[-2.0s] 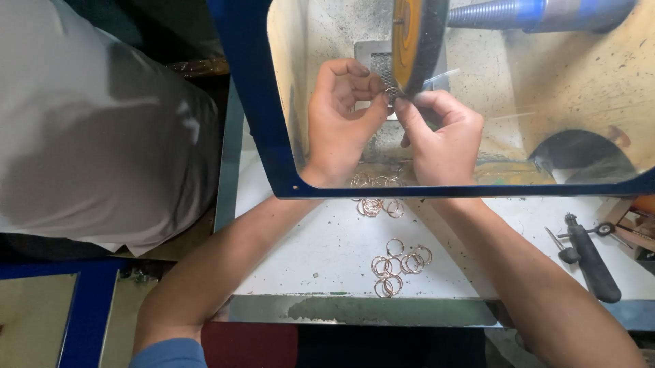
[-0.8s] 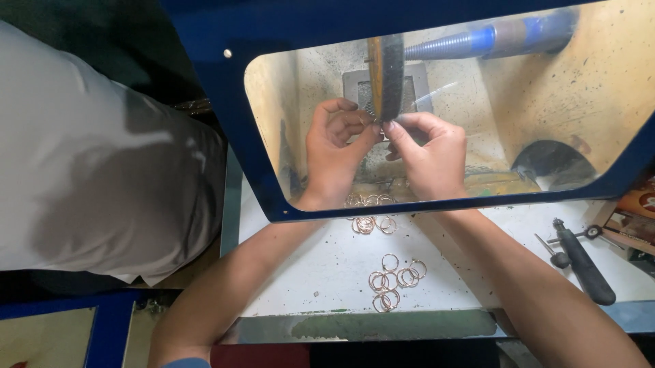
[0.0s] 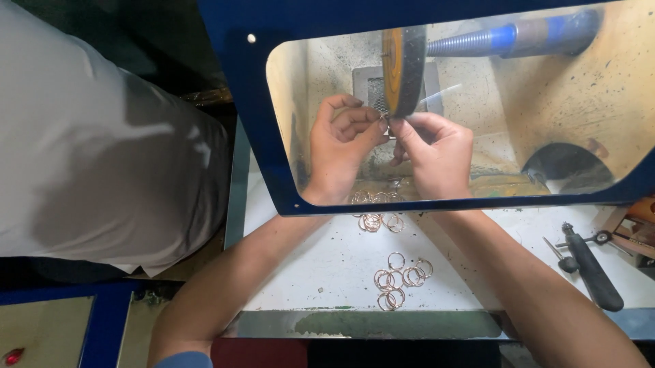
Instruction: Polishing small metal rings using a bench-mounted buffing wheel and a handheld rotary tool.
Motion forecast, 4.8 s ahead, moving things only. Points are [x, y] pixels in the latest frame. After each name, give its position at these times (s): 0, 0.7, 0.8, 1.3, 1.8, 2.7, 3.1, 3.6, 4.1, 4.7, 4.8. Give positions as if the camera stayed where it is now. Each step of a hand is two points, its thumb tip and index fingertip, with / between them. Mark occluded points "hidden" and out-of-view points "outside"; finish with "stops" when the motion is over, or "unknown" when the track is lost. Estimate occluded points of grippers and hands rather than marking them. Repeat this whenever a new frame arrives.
left hand: [386, 124]/[360, 103] [387, 123]/[366, 106] [389, 122]/[369, 106] [389, 122]/[378, 118] [388, 121]/[380, 115] [389, 135]/[382, 113] [389, 127]/[386, 123] [389, 130]/[379, 118] [379, 136]/[387, 133] [386, 126]/[387, 117] [385, 122]/[386, 116]
right hand: [391, 118]/[389, 120] [387, 133]/[392, 124] [386, 133]/[392, 122] [385, 129]/[391, 123] [386, 126]/[391, 121] [389, 135]/[389, 123] [394, 125]/[390, 120] [393, 126]/[388, 122] [382, 141]/[389, 135] [395, 127]/[394, 123] [394, 127]/[394, 121]

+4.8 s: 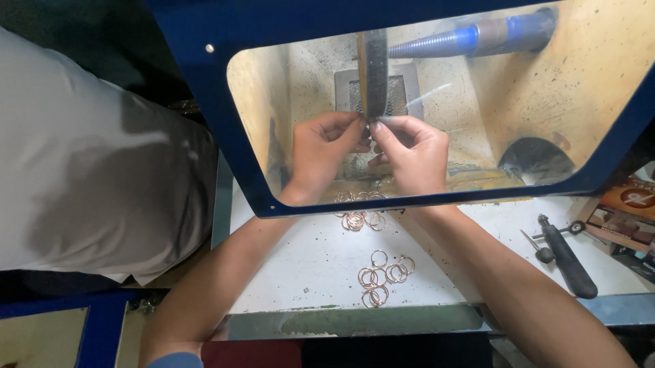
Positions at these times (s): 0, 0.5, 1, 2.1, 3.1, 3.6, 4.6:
left hand: [363, 123]/[365, 117] [355, 121]/[360, 115] [366, 122]/[372, 120] [367, 139]/[360, 125] [364, 133]/[363, 119] [368, 124]/[363, 121] [368, 134]/[362, 111]
right hand: [372, 127]/[372, 121] [361, 126]/[364, 124] [362, 134]/[365, 130] [380, 130]/[376, 134] [378, 130]/[376, 131] [367, 132]/[365, 122] [367, 140]/[367, 128]

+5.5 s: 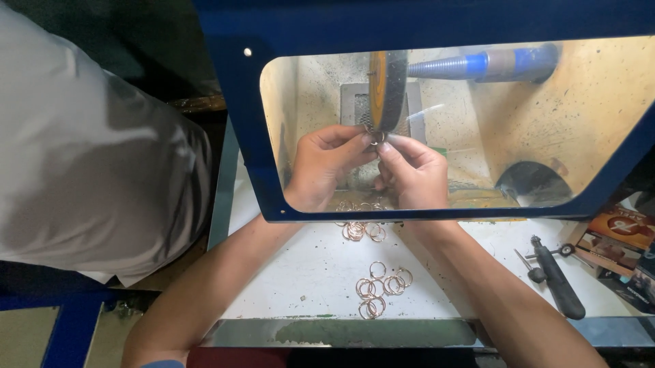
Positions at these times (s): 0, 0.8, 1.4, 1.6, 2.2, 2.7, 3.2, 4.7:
left hand: [373, 138]/[371, 130] [374, 136]/[373, 132] [371, 134]/[371, 132] [378, 148]/[371, 134] [377, 143]/[377, 136] [382, 139]/[389, 137] stops
right hand: [381, 147]/[377, 136] [375, 140]/[373, 139] [376, 143]/[374, 140] [374, 146]/[376, 144] [383, 149]/[386, 145] [382, 145]/[384, 138] [381, 146]/[379, 143] [368, 148]/[376, 138]

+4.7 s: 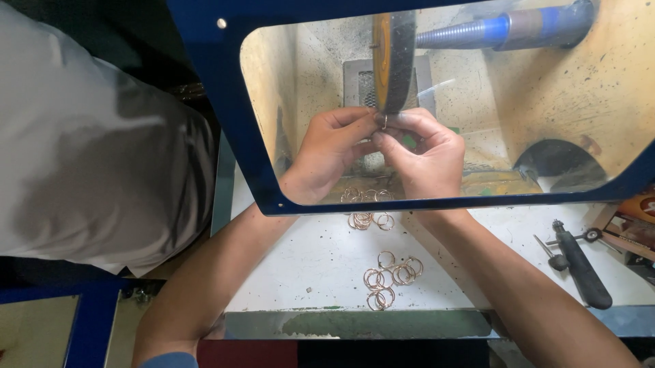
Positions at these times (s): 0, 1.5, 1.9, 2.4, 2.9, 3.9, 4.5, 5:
small rose-gold metal ring: [384, 123] [381, 121] [380, 113] [382, 112] [387, 122] [378, 113] [377, 109] [384, 126]
left hand: [384, 116]/[391, 114] [377, 134]/[375, 126] [373, 120]/[374, 112] [373, 116]/[376, 111] [381, 132]/[380, 126] [378, 120]/[369, 100] [377, 115]/[368, 93] [379, 132]/[373, 112]
right hand: [371, 130]/[380, 120] [385, 121]/[376, 122] [382, 116]/[372, 119] [381, 114]/[370, 118] [391, 126]/[380, 123] [380, 122]/[369, 124] [383, 118]/[372, 119] [387, 132]/[377, 127]

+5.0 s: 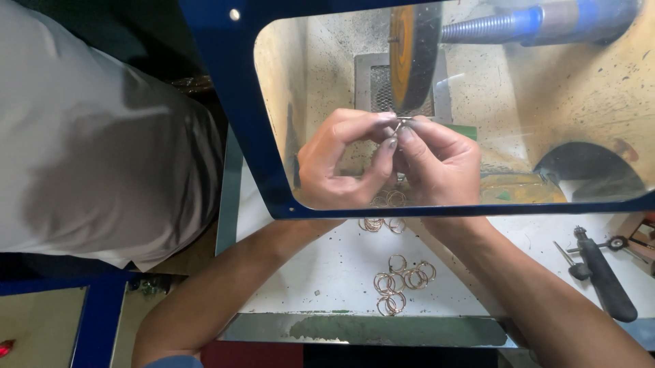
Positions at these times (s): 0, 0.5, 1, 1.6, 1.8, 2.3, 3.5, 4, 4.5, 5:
small rose-gold metal ring: [399, 127] [400, 133] [398, 138] [399, 117] [398, 117] [402, 120] [394, 157] [398, 267] [399, 280] [399, 280]
left hand: [396, 134]/[390, 113] [393, 140]/[396, 124] [389, 134]/[391, 118] [400, 120]/[405, 115] [403, 121]/[409, 115] [403, 121]/[411, 115] [372, 109]/[379, 107] [373, 110]/[381, 111] stops
right hand: [402, 132]/[391, 126] [400, 138]/[394, 129] [393, 145]/[392, 143] [395, 123]/[396, 122] [396, 118]/[392, 120] [395, 127]/[394, 121] [397, 159]/[395, 150] [398, 256]/[393, 253] [404, 213]/[413, 225] [405, 205]/[413, 217]

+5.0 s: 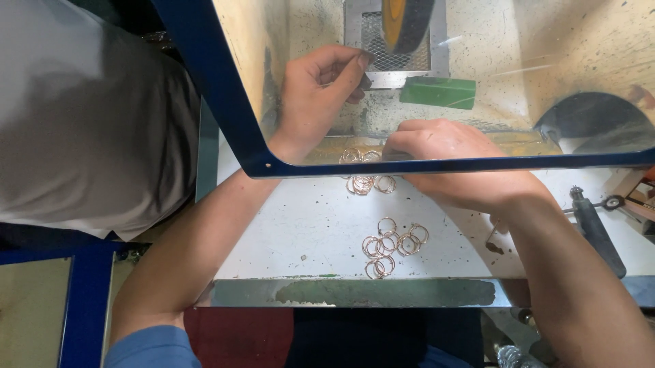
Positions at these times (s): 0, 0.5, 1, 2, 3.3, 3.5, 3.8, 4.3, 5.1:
small rose-gold metal ring: hidden [380, 170] [379, 168] [390, 81] [389, 54] [384, 53] [386, 59] [388, 51] [382, 53]
left hand: [364, 59]/[372, 62] [368, 65]/[375, 67] [370, 66]/[378, 66] [383, 88]/[386, 63] [381, 58]/[373, 32] [380, 58]/[371, 33] [379, 63]/[376, 43] [380, 54]/[379, 40] [377, 57]/[377, 46]
right hand: [396, 164]/[404, 177] [390, 181]/[396, 179] [390, 177]/[391, 172] [394, 88]/[392, 76] [386, 62]/[373, 67] [380, 63]/[369, 67] [382, 63]/[372, 65] [383, 63]/[381, 73] [390, 61]/[384, 72]

